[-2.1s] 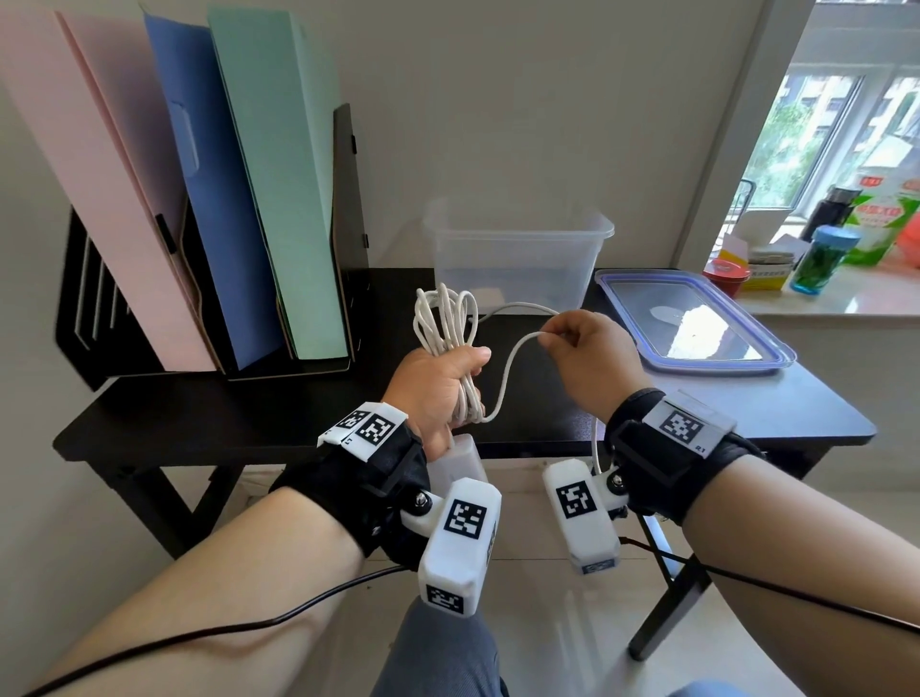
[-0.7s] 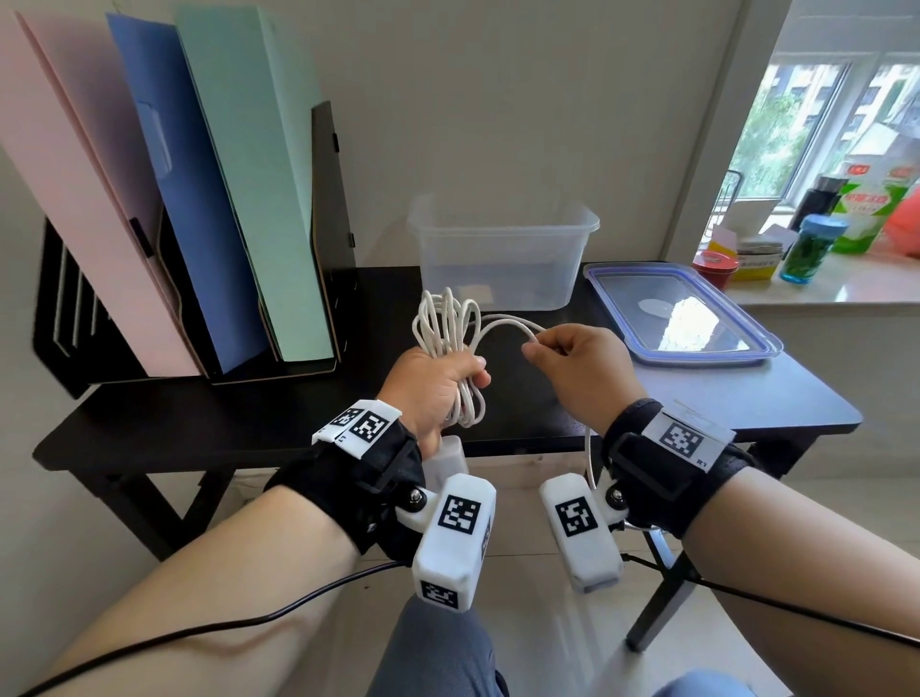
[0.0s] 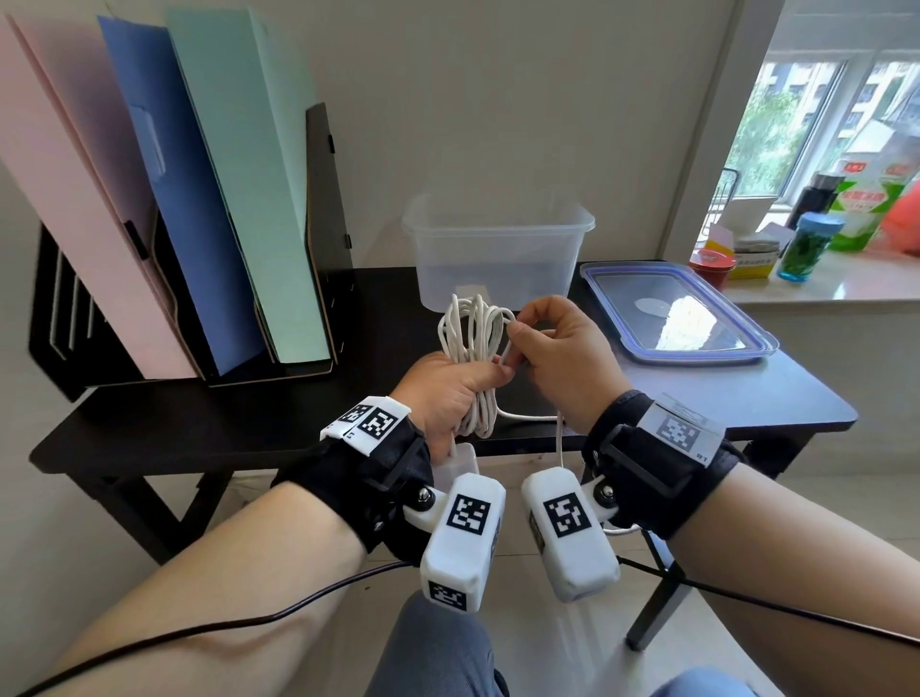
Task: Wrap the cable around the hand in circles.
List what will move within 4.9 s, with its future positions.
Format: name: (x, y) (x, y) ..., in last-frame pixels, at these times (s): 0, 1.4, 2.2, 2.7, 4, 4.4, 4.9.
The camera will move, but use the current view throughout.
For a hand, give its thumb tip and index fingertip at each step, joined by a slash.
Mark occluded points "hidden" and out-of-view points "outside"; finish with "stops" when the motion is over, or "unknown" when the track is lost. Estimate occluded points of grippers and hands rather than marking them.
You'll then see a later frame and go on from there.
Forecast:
white charger with cable: (471, 366) (422, 304) (490, 289) (469, 292) (495, 293) (489, 292) (481, 292)
left hand: (513, 368)/(515, 362) (457, 294)/(450, 306) (513, 316)/(504, 311) (491, 309)/(480, 318) (536, 297)/(534, 304) (522, 298)/(525, 294) (510, 300)/(509, 311)
right hand: (509, 321)/(514, 325) (537, 334)/(545, 325) (530, 268)/(547, 263) (569, 281)/(568, 273) (543, 279)/(535, 285) (531, 292)/(521, 283) (551, 303)/(545, 300)

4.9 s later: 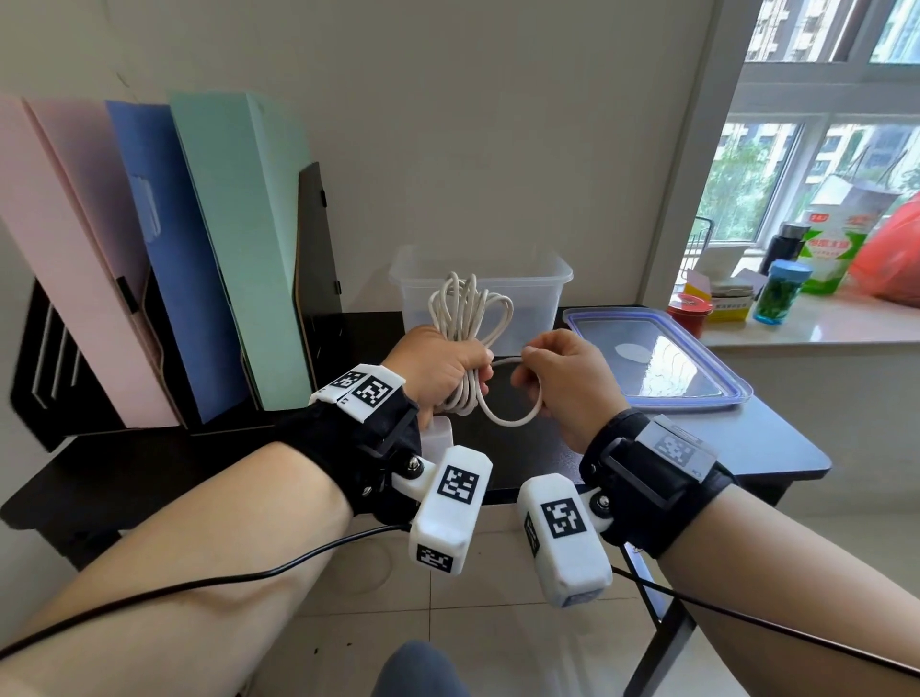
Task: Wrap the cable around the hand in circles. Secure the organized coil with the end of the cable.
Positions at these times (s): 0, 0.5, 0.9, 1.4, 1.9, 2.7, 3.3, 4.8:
white charger with cable: (461, 345) (449, 338) (439, 334) (449, 347) (453, 354) (474, 346) (468, 327) (480, 368)
left hand: (489, 352)/(488, 364) (476, 367)/(468, 351) (488, 334)/(459, 336) (471, 383)/(454, 353) (467, 379)/(442, 377) (464, 377)/(474, 356) (455, 352)/(435, 311) (441, 347)/(460, 335)
right hand: (529, 355)/(523, 352) (524, 343)/(519, 328) (503, 321)/(516, 334) (505, 342)/(496, 341) (527, 278)/(530, 278) (519, 335)/(524, 350) (482, 336)/(508, 357) (473, 316)/(491, 324)

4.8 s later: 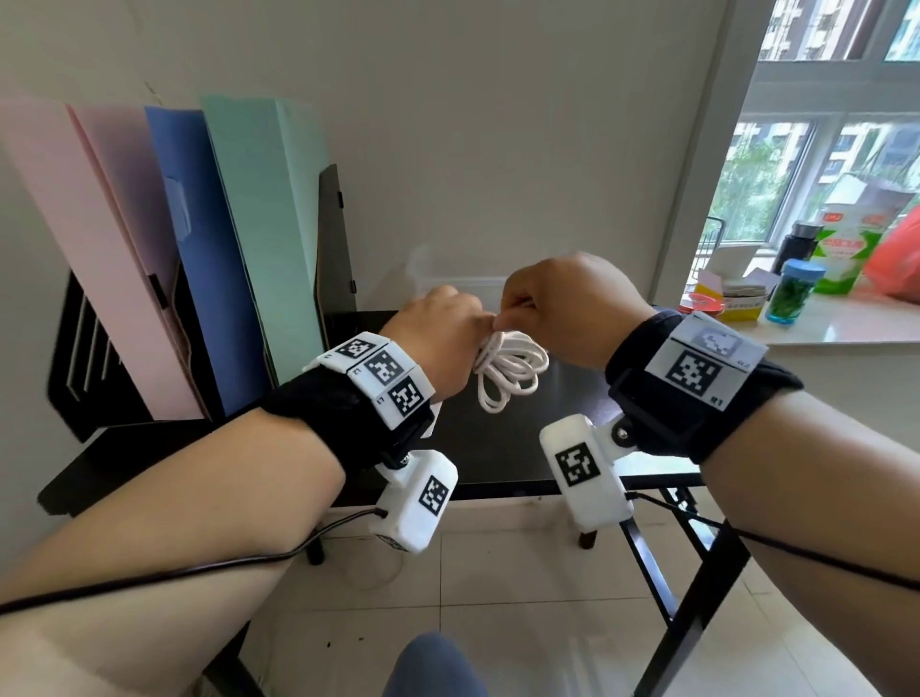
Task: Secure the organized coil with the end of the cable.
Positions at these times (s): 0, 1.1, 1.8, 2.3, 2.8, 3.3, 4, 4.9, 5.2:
white charger with cable: (496, 362) (484, 337) (487, 348) (489, 360) (495, 366) (503, 357) (494, 354) (489, 350) (487, 352)
left hand: (459, 341)/(476, 330) (499, 318)/(506, 322) (505, 326)/(508, 344) (511, 316)/(514, 355) (503, 366)/(520, 365) (520, 339)/(520, 351) (490, 311)/(513, 353) (505, 319)/(513, 347) (512, 326)/(510, 344)
right hand: (491, 311)/(508, 319) (502, 333)/(504, 330) (498, 342)/(508, 336) (498, 358)/(503, 344) (507, 358)/(526, 360) (510, 353)/(528, 355) (500, 341)/(521, 345) (519, 337)/(517, 331) (516, 337)/(517, 348)

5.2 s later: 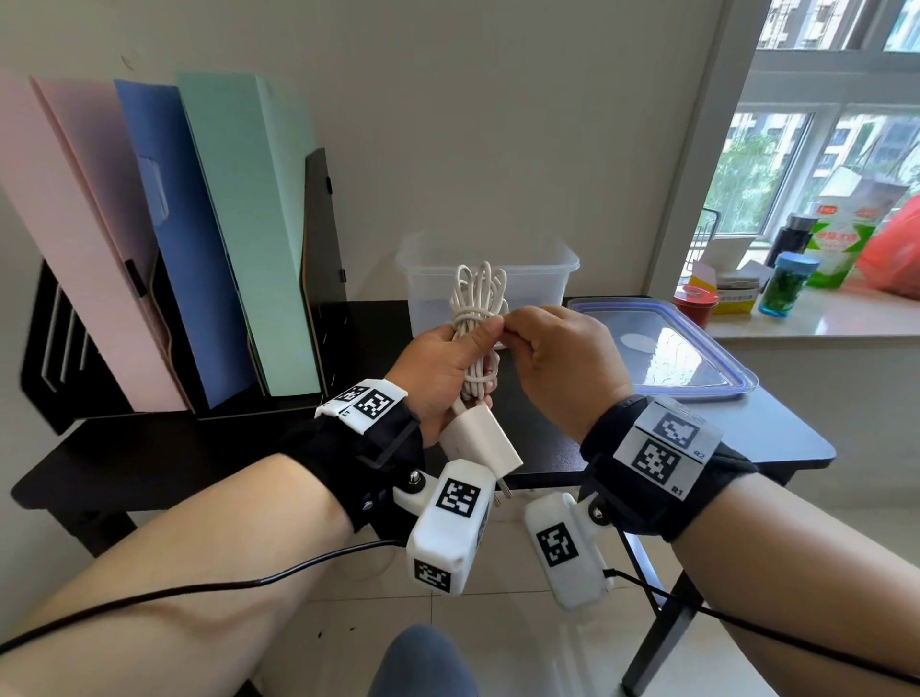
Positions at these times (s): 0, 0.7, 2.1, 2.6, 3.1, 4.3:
left hand: (503, 316)/(502, 336) (495, 310)/(502, 342) (502, 299)/(504, 338) (488, 324)/(506, 352) (488, 322)/(506, 349) (481, 322)/(521, 332)
right hand: (507, 328)/(508, 340) (485, 339)/(503, 332) (495, 325)/(510, 332) (500, 331)/(487, 330) (510, 324)/(507, 329) (513, 332)/(511, 315)

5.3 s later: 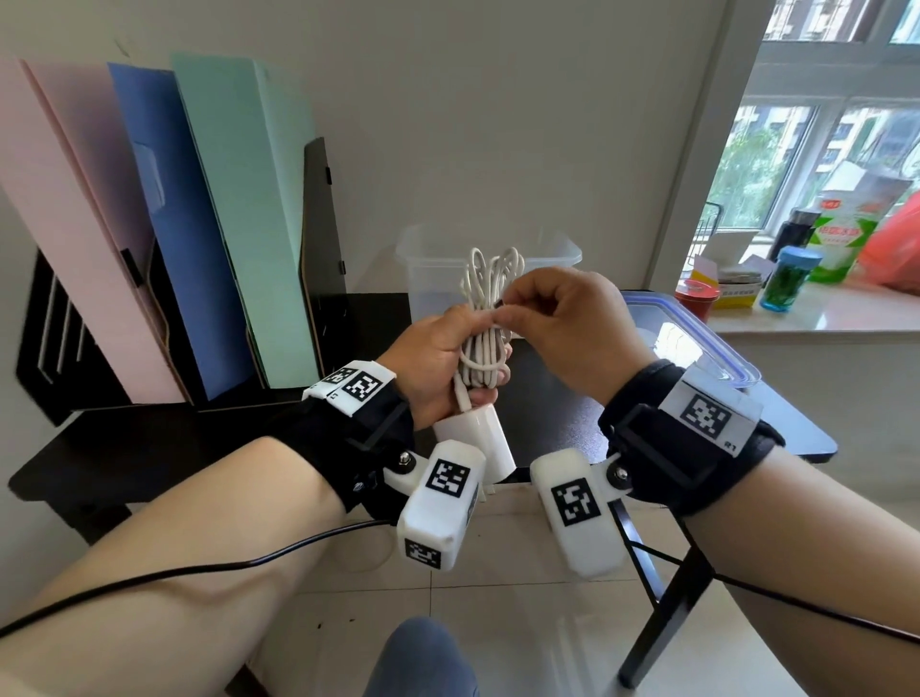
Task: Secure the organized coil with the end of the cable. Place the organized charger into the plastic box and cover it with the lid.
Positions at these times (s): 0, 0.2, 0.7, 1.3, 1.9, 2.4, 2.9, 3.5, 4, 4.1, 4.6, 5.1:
white charger with cable: (484, 333) (496, 323) (481, 288) (486, 237) (553, 98) (487, 257) (493, 339) stops
clear lid with blue rim: (667, 338) (667, 338) (667, 338) (667, 338) (667, 338) (667, 338) (667, 338) (656, 329) (683, 330) (691, 321) (698, 164) (634, 86)
left hand: (500, 316)/(506, 331) (513, 312)/(512, 324) (442, 231)/(518, 269) (394, 193)/(449, 208) (440, 238)/(432, 222) (432, 272)/(442, 242) (436, 271)/(446, 250) (441, 279)/(457, 264) (457, 286)/(471, 272) (458, 287)/(473, 273) (479, 278)/(480, 269) (530, 196)/(552, 244)
right hand: (492, 308)/(502, 310) (518, 266)/(523, 279) (456, 333)/(480, 295) (479, 253)/(482, 234) (544, 120)/(544, 101) (500, 246)/(488, 240) (511, 246)/(501, 243) (591, 327)/(628, 321) (638, 340)/(647, 335) (659, 322)/(667, 319) (710, 205)/(700, 215) (601, 185)/(607, 195)

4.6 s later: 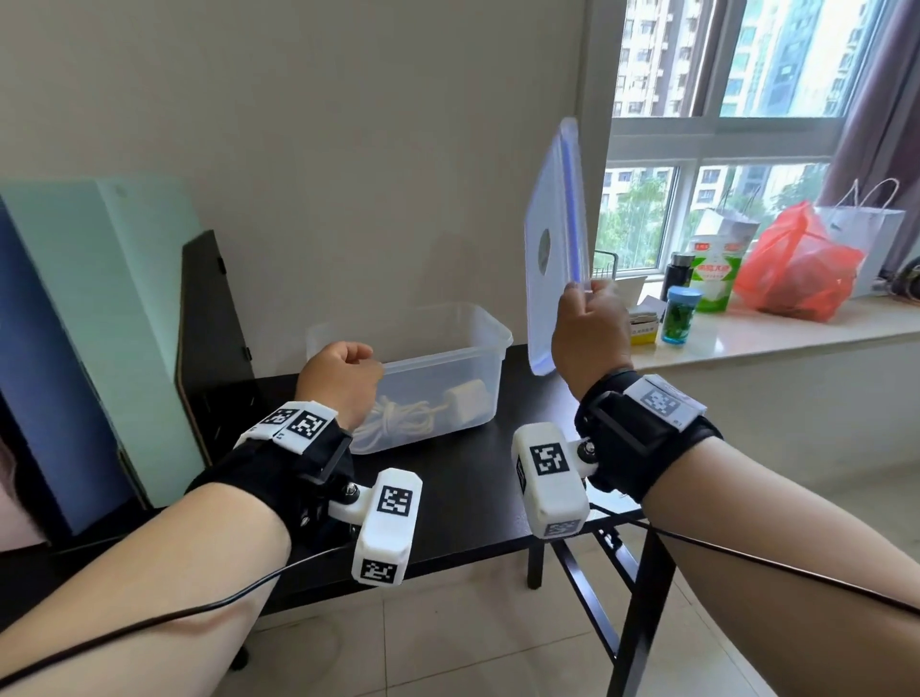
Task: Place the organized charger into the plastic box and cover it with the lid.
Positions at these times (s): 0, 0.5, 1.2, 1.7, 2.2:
clear lid with blue rim: (555, 247) (472, 193) (401, 299) (398, 325) (402, 328)
left hand: (376, 362)/(377, 352) (405, 288)/(436, 328) (324, 343)/(329, 340) (316, 340)/(322, 354) (309, 338)/(310, 343)
right hand: (571, 281)/(568, 289) (468, 274)/(474, 284) (490, 322)/(520, 303) (496, 334)/(497, 339) (493, 340)/(513, 334)

